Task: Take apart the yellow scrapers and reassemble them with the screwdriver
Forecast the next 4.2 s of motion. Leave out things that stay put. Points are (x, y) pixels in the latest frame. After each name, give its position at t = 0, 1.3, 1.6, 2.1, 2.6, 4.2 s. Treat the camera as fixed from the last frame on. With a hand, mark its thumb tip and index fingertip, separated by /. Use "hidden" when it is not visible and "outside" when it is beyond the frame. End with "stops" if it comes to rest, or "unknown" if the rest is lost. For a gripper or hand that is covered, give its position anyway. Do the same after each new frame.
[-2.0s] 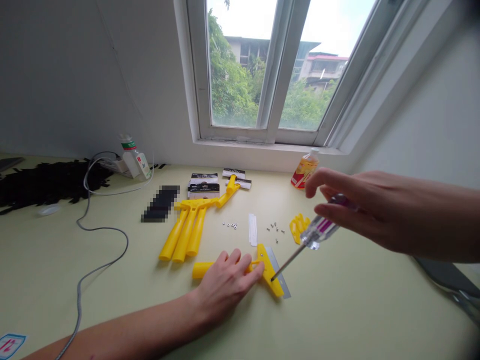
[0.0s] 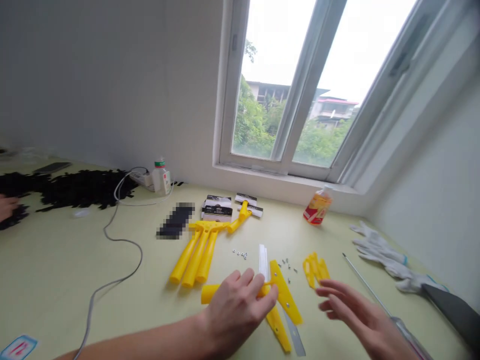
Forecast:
yellow scraper handle: (246, 295) (240, 300) (242, 301) (243, 301) (243, 303) (228, 257)
yellow clamp plate: (285, 292) (285, 292) (285, 292) (285, 294) (285, 299) (280, 315)
left hand: (265, 297)/(276, 288) (254, 296)/(266, 286) (255, 298)/(267, 289) (260, 303)/(274, 293) (261, 307)/(274, 296) (233, 256)/(243, 241)
right hand: (323, 296)/(309, 286) (288, 268)/(287, 270) (288, 268)/(284, 268) (280, 277)/(273, 270) (274, 282)/(271, 284) (284, 294)/(272, 287)

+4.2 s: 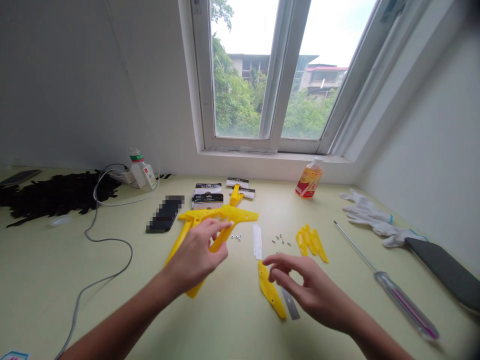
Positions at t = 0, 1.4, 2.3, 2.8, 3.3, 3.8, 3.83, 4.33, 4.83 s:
yellow scraper handle: (215, 244) (186, 243) stops
yellow clamp plate: (271, 290) (270, 291) (265, 298) (262, 303) (262, 273) (263, 260) (264, 262) (256, 271) (281, 243)
metal scraper blade: (289, 301) hidden hidden hidden (261, 225) (259, 243) stops
left hand: (222, 242)/(231, 225) (266, 307)/(274, 277) unknown

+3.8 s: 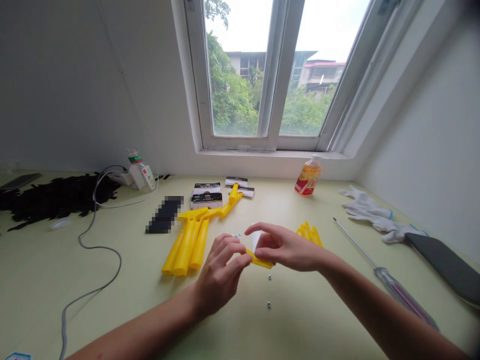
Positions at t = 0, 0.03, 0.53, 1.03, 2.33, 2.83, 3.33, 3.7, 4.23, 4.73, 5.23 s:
yellow clamp plate: (257, 260) (259, 263) (252, 272) (276, 242) (344, 245) stops
yellow scraper with blade: (234, 192) (234, 192) (234, 192) (234, 192) (234, 192) (231, 190) (256, 196) (247, 193) (256, 201) (263, 197) (263, 199)
black and white cardboard sleeve: (236, 182) (236, 182) (236, 182) (236, 182) (236, 182) (233, 182) (252, 165) (241, 157) (263, 172) (274, 172) (273, 172)
left hand: (243, 260)/(253, 262) (243, 261)/(255, 262) (240, 262)/(250, 259) (251, 293)/(270, 285) (262, 257)/(251, 223) unknown
right hand: (257, 249)/(248, 236) (258, 253)/(248, 237) (254, 278)/(249, 264) (279, 234)/(269, 231) (245, 195)/(247, 197) (224, 190)/(228, 185) (258, 204)/(256, 186) (250, 215)/(250, 204) (311, 181)/(312, 168) (304, 179)/(303, 173) (300, 180)/(298, 177)

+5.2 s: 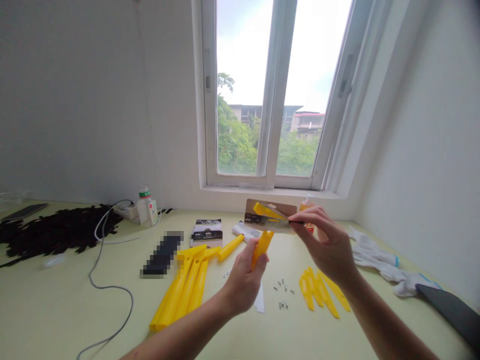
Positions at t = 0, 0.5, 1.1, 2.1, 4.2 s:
yellow scraper with blade: (263, 240) (259, 240) (259, 241) (342, 195) (252, 318)
black and white cardboard sleeve: (271, 214) (264, 226) (269, 228) (264, 250) (212, 225)
left hand: (266, 255)/(267, 254) (262, 249)/(262, 253) (260, 249)/(241, 227) (246, 246)/(246, 254) (242, 324)/(263, 320)
right hand: (293, 224)/(290, 222) (293, 220)/(290, 211) (284, 232)/(287, 220) (365, 199)/(371, 196) unknown

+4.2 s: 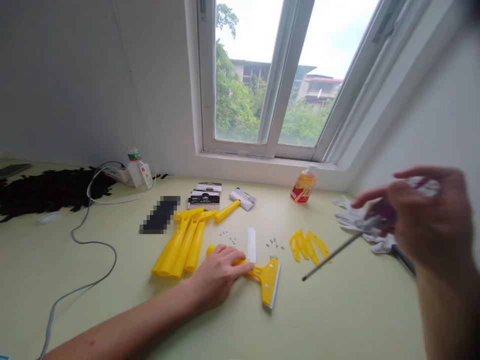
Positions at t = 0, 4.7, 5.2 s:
yellow scraper with blade: (246, 268) (233, 261) (243, 270)
left hand: (237, 272)/(255, 269) outside (244, 278)/(255, 269)

